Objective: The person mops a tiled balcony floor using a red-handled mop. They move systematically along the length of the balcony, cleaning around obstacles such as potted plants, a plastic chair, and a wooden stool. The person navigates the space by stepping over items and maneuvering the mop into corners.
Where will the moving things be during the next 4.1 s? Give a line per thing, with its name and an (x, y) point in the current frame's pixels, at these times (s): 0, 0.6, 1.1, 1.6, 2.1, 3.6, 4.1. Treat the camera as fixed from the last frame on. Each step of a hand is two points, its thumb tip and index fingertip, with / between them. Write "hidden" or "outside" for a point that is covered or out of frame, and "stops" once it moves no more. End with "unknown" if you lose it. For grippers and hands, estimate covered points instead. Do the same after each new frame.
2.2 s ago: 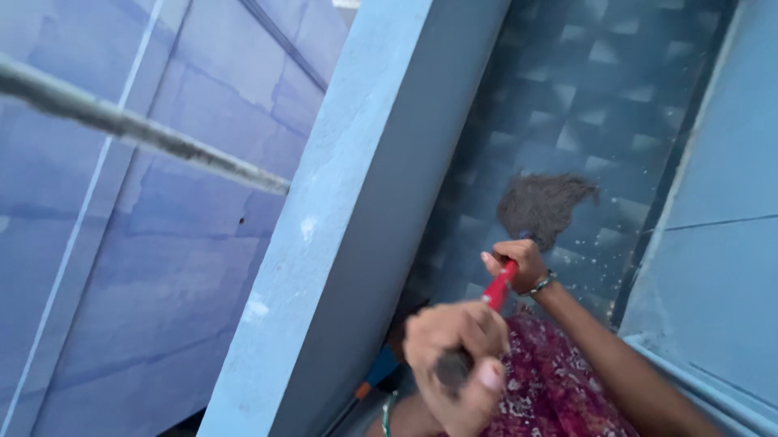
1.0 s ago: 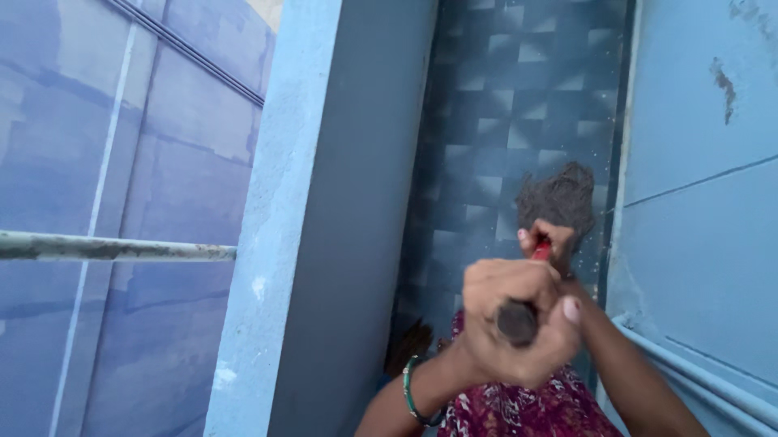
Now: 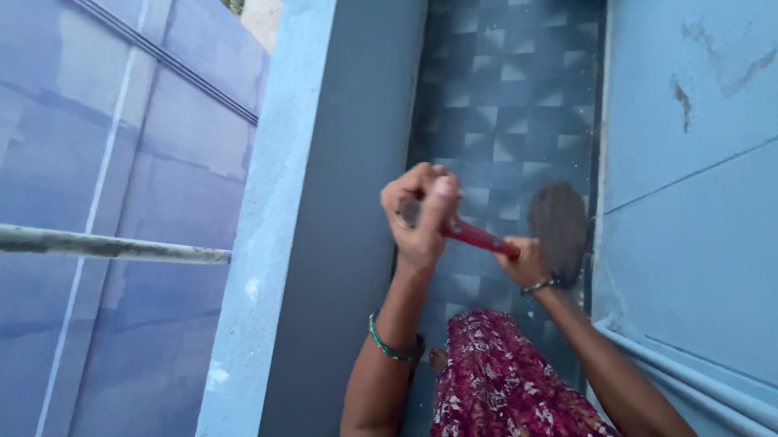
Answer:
red-handled string mop: (506, 249) (463, 183) (483, 90) outside outside outside outside
left hand: (447, 182)/(437, 209) (418, 233)/(433, 241) (472, 102)/(474, 114) outside outside outside outside
right hand: (494, 248)/(504, 255) (455, 192)/(465, 181) (478, 113)/(490, 111) (482, 33)/(494, 35) (528, 14)/(539, 23) outside outside

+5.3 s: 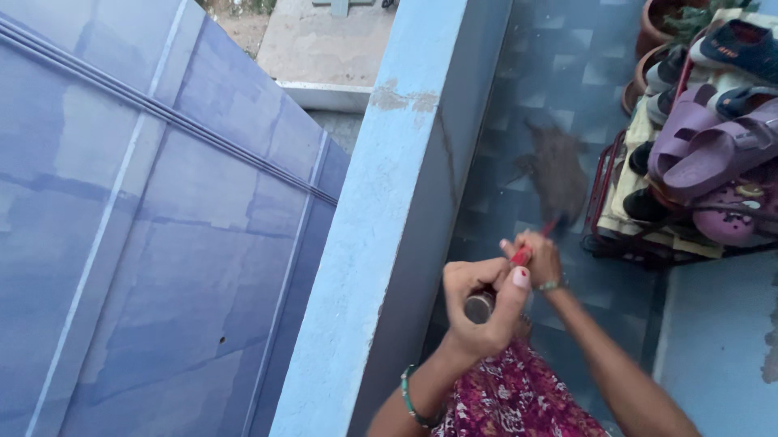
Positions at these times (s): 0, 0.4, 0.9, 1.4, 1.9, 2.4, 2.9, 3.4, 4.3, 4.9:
red-handled string mop: (523, 256) (532, 260) (507, 254) (480, 286) (486, 239) (482, 257) (522, 184) (551, 134) outside outside
left hand: (520, 271)/(493, 304) (570, 339)/(530, 359) (547, 359)/(515, 388) (520, 403)/(492, 425) (501, 329)/(482, 352) (515, 349)/(490, 368) (552, 224)/(531, 249) (617, 155)/(579, 176) outside outside
right hand: (503, 246)/(521, 254) (509, 242)/(522, 258) (485, 243)/(504, 249) (458, 274)/(477, 281) (476, 238)/(485, 235) (466, 247)/(481, 256) (506, 197)/(517, 187) (523, 143)/(536, 151) (550, 24)/(562, 40) outside/(587, 3)

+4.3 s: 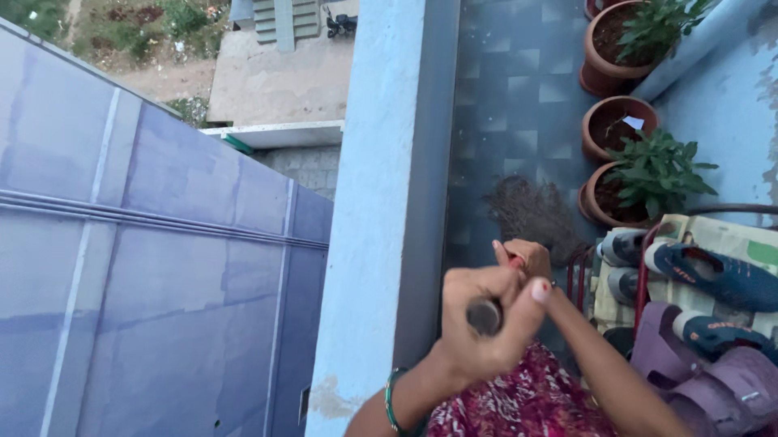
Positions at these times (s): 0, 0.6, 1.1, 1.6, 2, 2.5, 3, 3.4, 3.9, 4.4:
red-handled string mop: (517, 262) (539, 159) (531, 163) (506, 163) (493, 190) (496, 161) (488, 183) (516, 145) (538, 134) (463, 39)
left hand: (540, 289)/(494, 325) (544, 169)/(529, 200) (557, 127)/(532, 172) (567, 199)/(543, 234) (583, 219)/(546, 253) (543, 221)/(522, 244) (524, 191)/(497, 230) (546, 206)/(516, 221) (552, 58)/(516, 106) (283, 61)/(348, 49)
right hand: (495, 244)/(511, 258) (513, 167)/(529, 176) (505, 173)/(516, 186) (478, 178)/(496, 183) (467, 194)/(481, 208) (481, 177)/(487, 168) (466, 187)/(481, 199) (504, 160)/(507, 151) (499, 166)/(509, 157) (449, 68)/(468, 74)

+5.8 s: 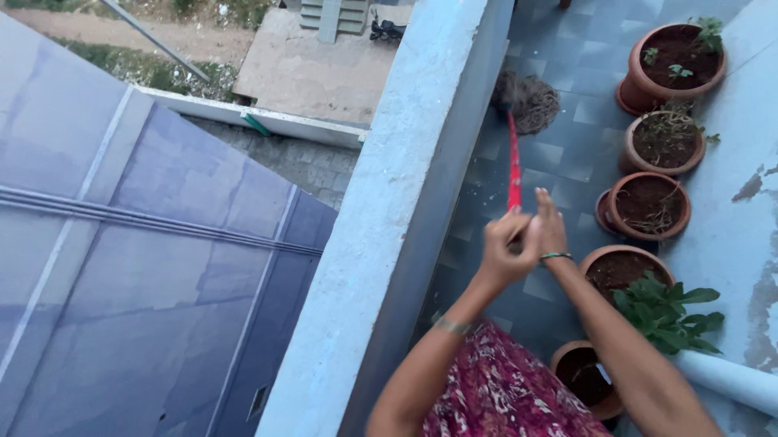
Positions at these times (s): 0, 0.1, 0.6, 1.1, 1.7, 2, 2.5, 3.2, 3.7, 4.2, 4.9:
red-handled string mop: (514, 188) (500, 205) (490, 229) (523, 194) (561, 226) (567, 182) (578, 196) (569, 194) (543, 242) (534, 199) (504, 233)
left hand: (537, 220)/(525, 237) (510, 254)/(507, 267) (508, 291)/(483, 308) (523, 240)/(511, 264) (604, 274)/(570, 278) (566, 217)/(560, 231) (586, 182)/(571, 218) (591, 229)/(567, 252) (609, 308)/(563, 330) (527, 261)/(523, 274) (518, 288)/(487, 294)
right hand: (519, 215)/(538, 186) (491, 227)/(513, 190) (467, 220)/(482, 228) (504, 196)/(515, 193) (533, 214)/(538, 224) (545, 176)/(553, 179) (542, 222)/(557, 222) (543, 182)/(551, 195) (508, 233)/(523, 252) (511, 197)/(525, 200) (480, 228)/(493, 244)

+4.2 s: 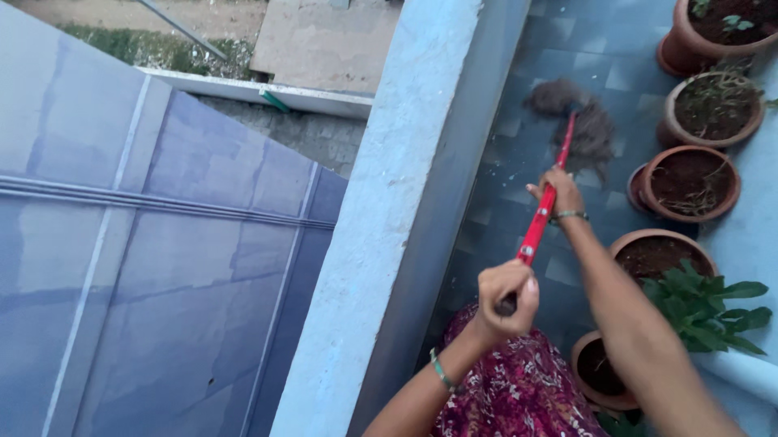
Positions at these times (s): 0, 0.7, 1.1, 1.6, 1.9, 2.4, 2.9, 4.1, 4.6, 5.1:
red-handled string mop: (550, 194) (509, 244) (542, 129) outside outside outside outside outside outside outside
left hand: (532, 280)/(527, 293) (497, 359)/(470, 348) (517, 181)/(514, 198) outside/(509, 27) outside outside outside outside outside outside
right hand: (528, 184)/(544, 187) (491, 224)/(506, 241) (521, 136)/(537, 143) (552, 51)/(564, 42) outside outside outside outside outside outside

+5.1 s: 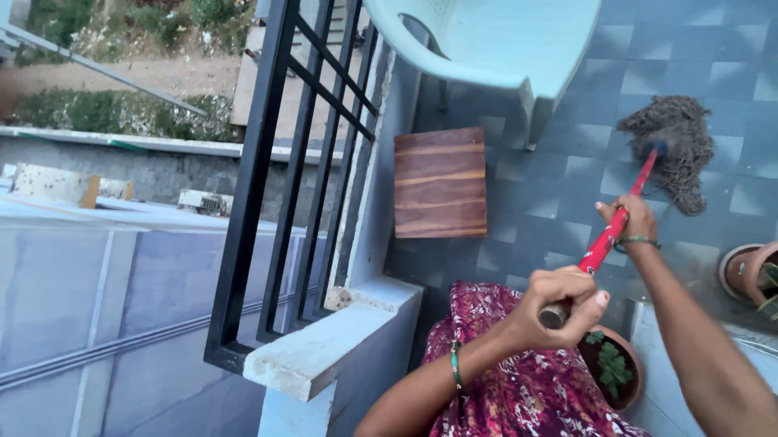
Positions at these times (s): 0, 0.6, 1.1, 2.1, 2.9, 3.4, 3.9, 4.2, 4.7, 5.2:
red-handled string mop: (620, 217) (505, 245) (629, 247) (633, 248) (628, 210) outside outside outside outside outside
left hand: (604, 295)/(569, 315) (550, 352)/(484, 356) (575, 306)/(546, 313) (602, 237)/(555, 236) (620, 216)/(567, 210) outside outside outside unknown
right hand: (591, 205)/(613, 214) (482, 231)/(492, 243) (604, 238)/(621, 248) (597, 242)/(603, 260) (555, 207)/(562, 226) (687, 198)/(678, 220) outside outside outside outside

